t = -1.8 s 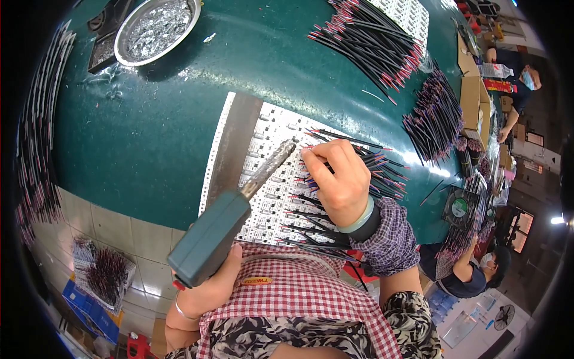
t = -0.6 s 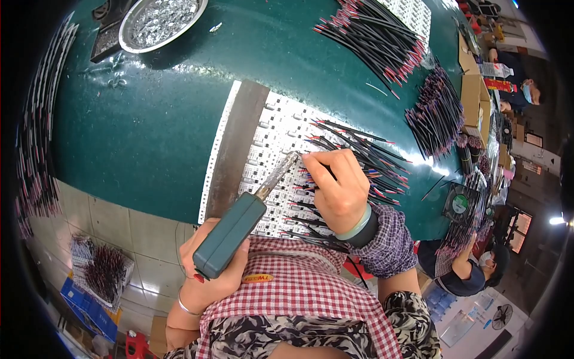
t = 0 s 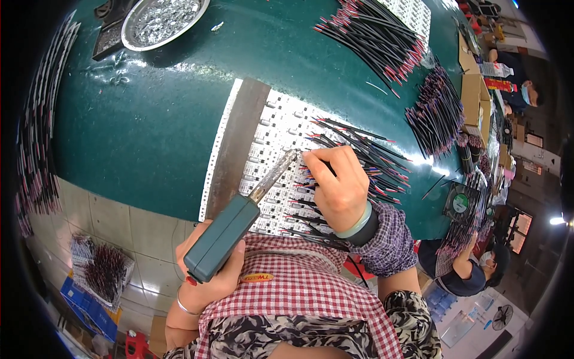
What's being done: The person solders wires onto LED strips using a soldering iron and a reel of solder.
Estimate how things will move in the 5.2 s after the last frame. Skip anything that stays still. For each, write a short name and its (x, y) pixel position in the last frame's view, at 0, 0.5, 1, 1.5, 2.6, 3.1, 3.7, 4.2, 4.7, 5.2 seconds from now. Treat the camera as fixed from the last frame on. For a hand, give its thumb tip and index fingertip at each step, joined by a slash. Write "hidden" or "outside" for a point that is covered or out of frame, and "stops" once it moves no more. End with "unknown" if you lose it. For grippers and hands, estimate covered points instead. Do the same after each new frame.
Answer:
teal soldering gun: (231, 227) (233, 225) (231, 226) (234, 225) (216, 234) (228, 236) (224, 239) (235, 241) (209, 245) (217, 245)
bunch of black wires with purple tips: (352, 183) (352, 183) (351, 182) (352, 182) (348, 188) (347, 193) (346, 193) (346, 193) (355, 195) (342, 207)
left hand: (237, 247)/(234, 235) (240, 245)/(235, 232) (240, 244)/(236, 234) (239, 245)/(236, 233) (232, 248)/(226, 236) (235, 253)/(231, 242) (231, 256)/(229, 246) (236, 253)/(233, 241) (227, 259)/(222, 244) (227, 261)/(222, 246)
right hand: (325, 176)/(308, 153) (327, 176)/(308, 153) (319, 173)/(309, 154) (323, 173)/(309, 154) (322, 182)/(309, 149) (323, 188)/(303, 167) (321, 188)/(304, 168) (315, 187)/(304, 170) (326, 191)/(313, 169) (310, 198)/(299, 181)

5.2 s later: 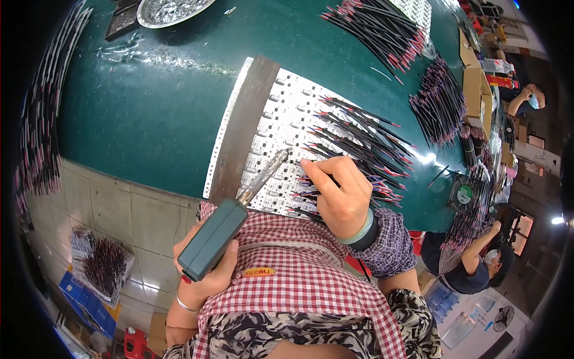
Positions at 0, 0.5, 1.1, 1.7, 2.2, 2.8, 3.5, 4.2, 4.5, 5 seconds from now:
teal soldering gun: (221, 230) (232, 231) (227, 235) (214, 239) (213, 237) (229, 239) (230, 243) (205, 249) (220, 245) (229, 249)
bunch of black wires with purple tips: (350, 188) (349, 187) (349, 186) (347, 190) (344, 195) (343, 198) (341, 199) (341, 203) (331, 203) (332, 202)
left hand: (230, 247)/(226, 231) (233, 244)/(233, 236) (230, 249)/(231, 238) (227, 254)/(225, 243) (225, 252)/(222, 238) (231, 253)/(229, 244) (227, 256)/(227, 248) (222, 261)/(218, 251) (227, 263)/(222, 249) (228, 260)/(226, 254)
right hand: (317, 179)/(307, 161) (315, 183)/(307, 163) (324, 182)/(306, 162) (319, 183)/(303, 165) (315, 189)/(306, 158) (309, 194)/(304, 178) (309, 195)/(304, 179) (310, 202)/(303, 184) (304, 206)/(298, 191) (303, 205)/(299, 191)

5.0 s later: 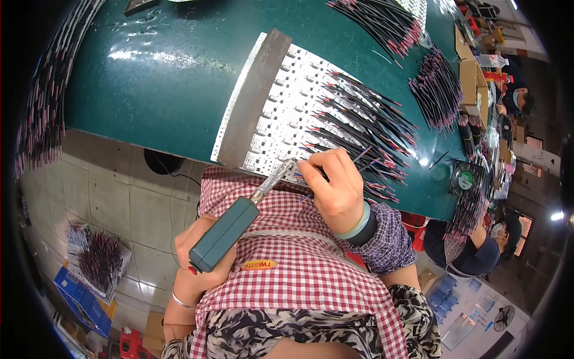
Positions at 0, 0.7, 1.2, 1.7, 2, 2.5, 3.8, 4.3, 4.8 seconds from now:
teal soldering gun: (231, 226) (227, 228) (232, 224) (228, 224) (226, 225) (231, 225) (217, 230) (229, 230) (220, 233)
bunch of black wires with purple tips: (339, 175) (338, 175) (339, 174) (339, 175) (338, 174) (339, 173) (338, 185) stops

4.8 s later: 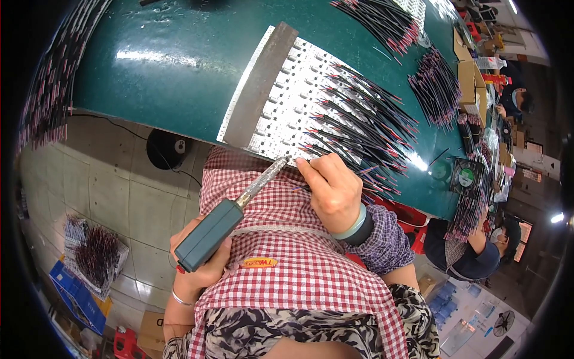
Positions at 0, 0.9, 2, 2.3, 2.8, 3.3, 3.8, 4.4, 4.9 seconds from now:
teal soldering gun: (218, 227) (209, 228) (232, 157) (202, 165) (209, 158) (163, 174) (165, 115) (219, 113) (239, 111)
bunch of black wires with red tips: hidden hidden (369, 30) (365, 32) (370, 41) (396, 35) (370, 84) (357, 85) (357, 84)
left hand: (224, 244)/(222, 230) (224, 242)/(218, 228) (243, 156)/(228, 146) (220, 152)/(205, 144) (216, 148)/(204, 137) (193, 165)/(175, 144) (175, 144)/(178, 117) (233, 139)/(225, 108) (254, 131)/(247, 116)
right hand: (316, 178)/(302, 160) (312, 179)/(300, 160) (356, 28)/(357, 22) (355, 26)/(357, 23) (359, 29)/(357, 23) (360, 32)/(362, 27) (334, 71)/(333, 63) (339, 91)/(324, 61) (339, 93)/(323, 61)

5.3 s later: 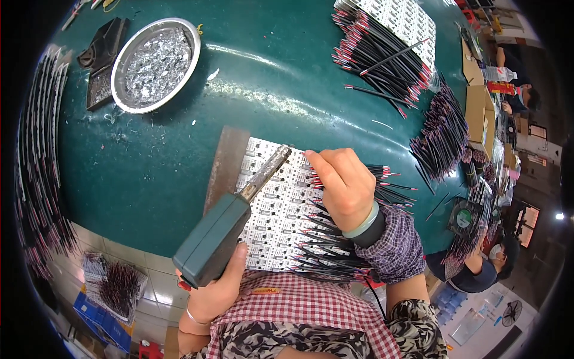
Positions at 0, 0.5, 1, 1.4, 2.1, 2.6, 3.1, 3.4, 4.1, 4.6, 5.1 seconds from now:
teal soldering gun: (221, 230) (236, 227) (231, 231) (236, 231) (232, 238) (213, 241) (230, 241) (235, 242) (236, 244) (230, 249) (220, 254)
bunch of black wires with red tips: (352, 177) (351, 177) (351, 176) (350, 176) (350, 176) (345, 192) stops
left hand: (240, 249)/(229, 231) (249, 246)/(242, 234) (245, 252)/(238, 239) (247, 252)/(241, 241) (246, 256)/(240, 246) (234, 259)/(221, 236) (243, 258)/(235, 248) (245, 259)/(240, 250) (244, 263)/(239, 254) (241, 267)/(235, 256) (240, 272)/(233, 260)
right hand: (330, 173)/(312, 151) (328, 178)/(310, 156) (329, 178)/(311, 157) (330, 178)/(311, 158) (327, 179)/(309, 160) (319, 189)/(306, 158) (323, 195)/(304, 172) stops

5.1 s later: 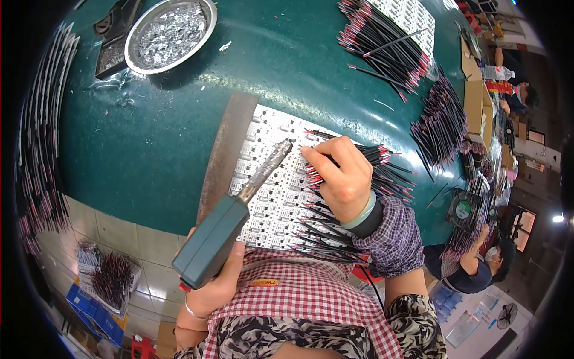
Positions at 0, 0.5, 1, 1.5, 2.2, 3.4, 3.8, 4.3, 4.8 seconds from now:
teal soldering gun: (219, 231) (207, 229) (213, 231) (221, 230) (234, 229) (229, 236) (228, 237) (221, 239) (216, 241)
bunch of black wires with red tips: (349, 166) (356, 191) (346, 187) (345, 186) (345, 186) (346, 183) (348, 181) (346, 181) (343, 197)
left hand: (239, 250)/(232, 237) (229, 248)/(216, 222) (232, 246)/(227, 235) (238, 248)/(230, 236) (241, 249)/(237, 242) (238, 254)/(235, 245) (238, 254)/(236, 247) (238, 258)/(233, 249) (234, 257)/(227, 248)
right hand: (327, 171)/(309, 149) (330, 178)/(320, 135) (326, 185)/(304, 155) (324, 186)/(306, 157) (322, 187)/(304, 160) (327, 183)/(306, 163) (329, 181)/(306, 165) (326, 181)/(305, 164) (313, 195)/(300, 178)

